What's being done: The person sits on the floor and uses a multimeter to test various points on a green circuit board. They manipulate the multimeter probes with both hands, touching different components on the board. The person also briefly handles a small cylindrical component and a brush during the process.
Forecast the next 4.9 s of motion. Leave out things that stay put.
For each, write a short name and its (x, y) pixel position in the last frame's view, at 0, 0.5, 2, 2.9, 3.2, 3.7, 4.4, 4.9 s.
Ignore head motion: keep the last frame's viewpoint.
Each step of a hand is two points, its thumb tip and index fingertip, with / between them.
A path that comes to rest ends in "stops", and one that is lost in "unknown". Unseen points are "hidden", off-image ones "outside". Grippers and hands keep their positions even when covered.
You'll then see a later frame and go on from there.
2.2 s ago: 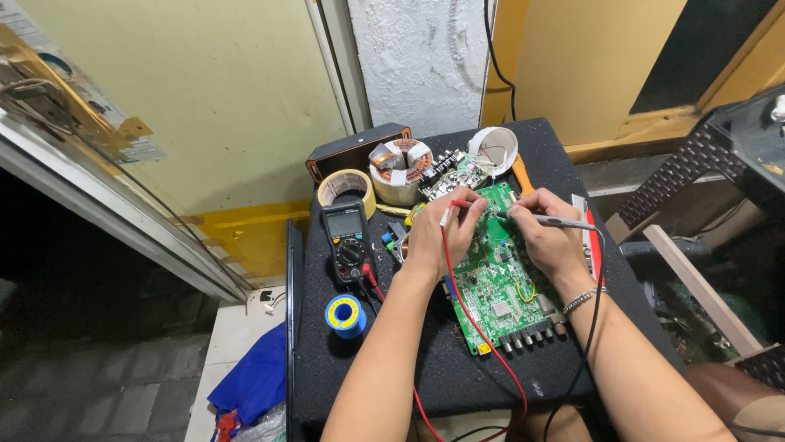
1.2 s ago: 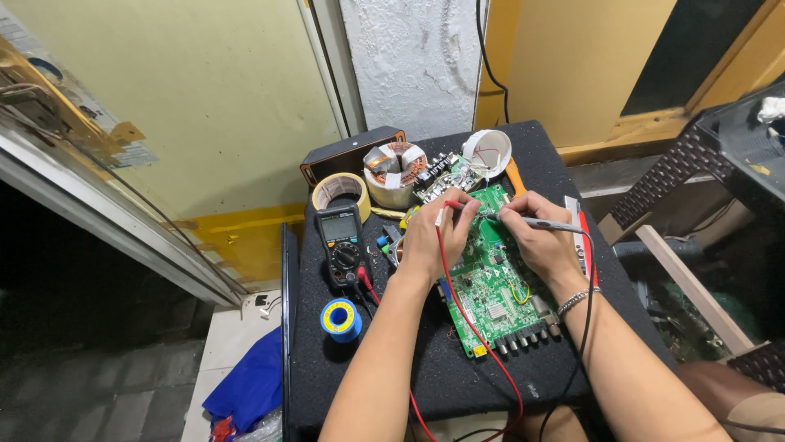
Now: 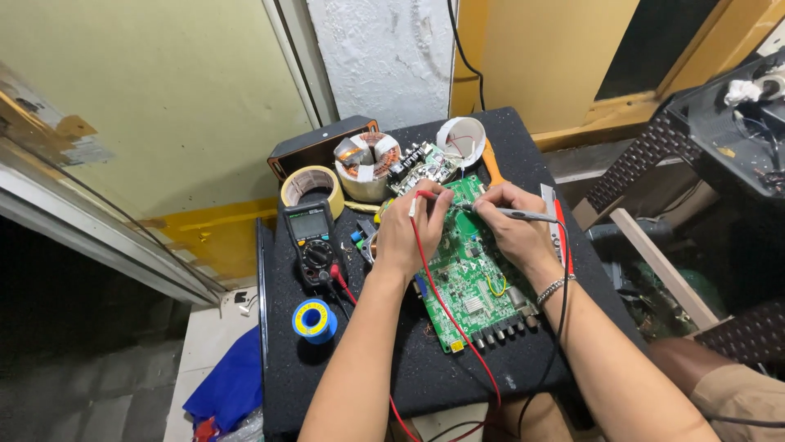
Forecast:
red multimeter probe: (427, 195) (426, 196) (395, 202) (405, 204) (404, 203) (408, 204) (410, 203) (455, 225)
gray multimeter probe with black lead: (515, 214) (518, 215) (489, 239) (439, 304) (439, 304) (439, 304) (515, 232) (525, 179)
red utility knife: (559, 232) (559, 232) (559, 232) (541, 258) (536, 251) (568, 257) stops
left hand: (449, 193)/(444, 202) (451, 193)/(445, 203) (420, 180)/(424, 184) (426, 185)/(429, 188) (427, 185)/(428, 187) (430, 187)/(431, 187) (431, 186)/(429, 186) (480, 219)/(478, 219)
right hand: (472, 197)/(471, 199) (477, 199)/(476, 200) (462, 207)/(463, 193) (538, 214)/(544, 179) (542, 216)/(542, 191) (474, 245)/(457, 228) (492, 201)/(491, 183) (494, 191)/(498, 203)

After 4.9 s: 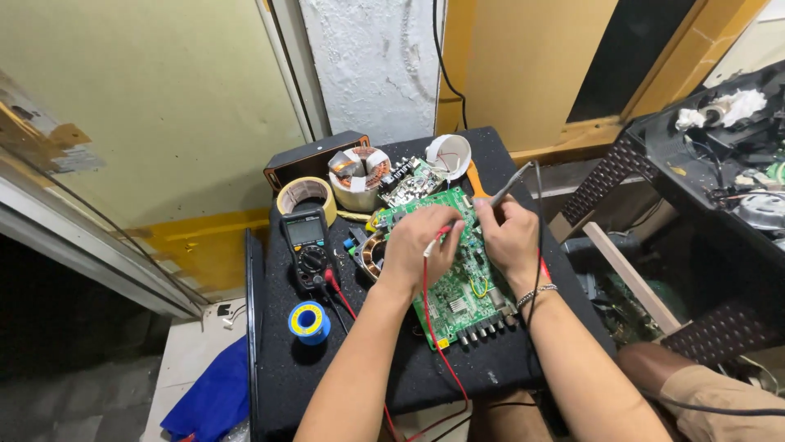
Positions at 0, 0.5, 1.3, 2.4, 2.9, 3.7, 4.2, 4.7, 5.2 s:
red multimeter probe: (443, 231) (442, 232) (442, 230) (430, 220) stops
left hand: (465, 225)/(463, 225) (463, 224)/(461, 227) (462, 223)/(458, 225) (455, 213)/(447, 217) stops

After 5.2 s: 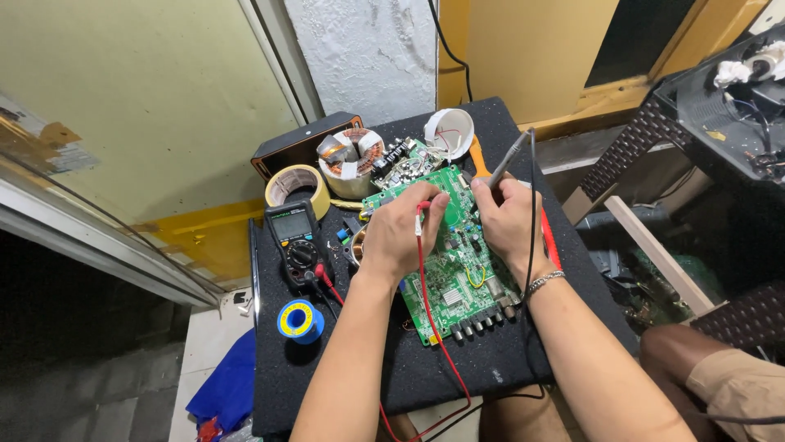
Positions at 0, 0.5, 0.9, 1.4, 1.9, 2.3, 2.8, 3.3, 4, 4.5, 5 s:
red multimeter probe: (423, 206) (369, 202) (418, 217) (431, 214) (479, 185) (455, 155) (429, 164) (399, 207) (388, 189) (393, 188) (398, 190)
gray multimeter probe with black lead: (507, 161) (511, 168) (486, 209) (471, 211) (498, 199) (496, 203) (486, 207) (476, 207) (469, 209) (472, 213) (471, 215)
left hand: (449, 196)/(442, 203) (388, 176)/(399, 171) (439, 197)/(441, 180) (446, 199)/(446, 184) (429, 192)/(432, 178) (438, 194)/(434, 182) (437, 195)/(434, 185) (435, 187)/(437, 185) (404, 182)/(401, 185) (413, 186)/(410, 187) (415, 186)/(412, 189)
right hand: (477, 181)/(478, 197) (480, 179)/(481, 187) (463, 186)/(464, 158) (455, 198)/(444, 173) (496, 175)/(483, 158) (482, 179)/(477, 167) (472, 186)/(466, 175) (455, 190)/(451, 168) (445, 200)/(447, 182) (447, 200)/(443, 194) (447, 203)/(443, 197)

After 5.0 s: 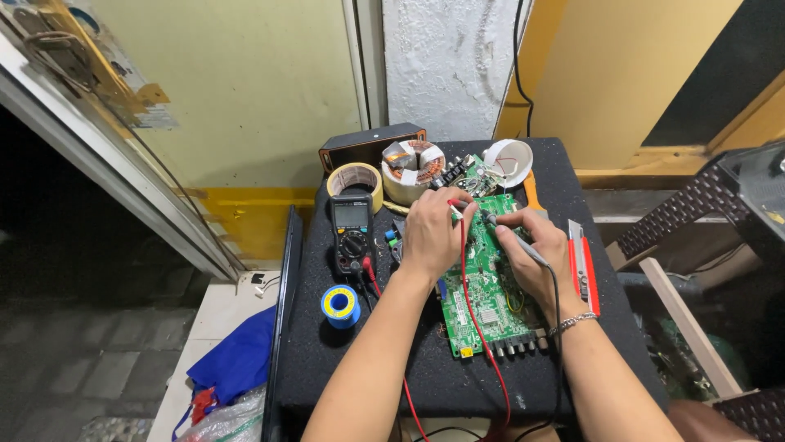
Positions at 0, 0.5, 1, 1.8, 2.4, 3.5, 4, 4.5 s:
gray multimeter probe with black lead: (520, 242) (535, 241) (528, 240) (533, 240) (537, 240) (541, 240) stops
right hand: (499, 226)/(496, 220) (507, 224)/(499, 218) (506, 224)/(500, 216) (512, 223)/(505, 218) (518, 222)/(510, 219) (522, 223)/(513, 222) (544, 215)/(523, 227) (537, 211)/(519, 228)

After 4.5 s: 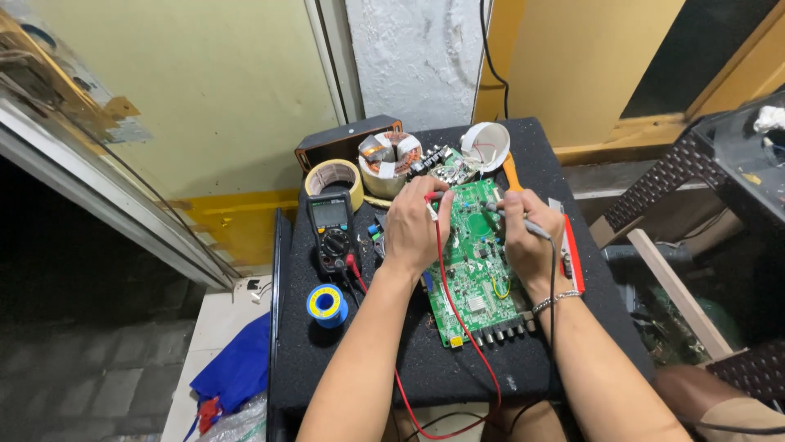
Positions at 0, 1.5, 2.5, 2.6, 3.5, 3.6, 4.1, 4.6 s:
red multimeter probe: (433, 196) (436, 199) (440, 201) (438, 203) (450, 207) (453, 210) (445, 203) (443, 200)
left hand: (450, 194)/(447, 195) (454, 196)/(450, 196) (456, 197)/(452, 197) (455, 199)/(450, 198) (470, 206)/(464, 210) (473, 210)/(463, 211) (466, 200)/(459, 207) (467, 198)/(456, 208)
right hand: (513, 194)/(498, 212) (522, 197)/(503, 220) (521, 202)/(507, 234) (524, 201)/(510, 232) (505, 194)/(504, 218) (501, 194)/(503, 217) (510, 197)/(497, 216) (502, 199)/(491, 220)

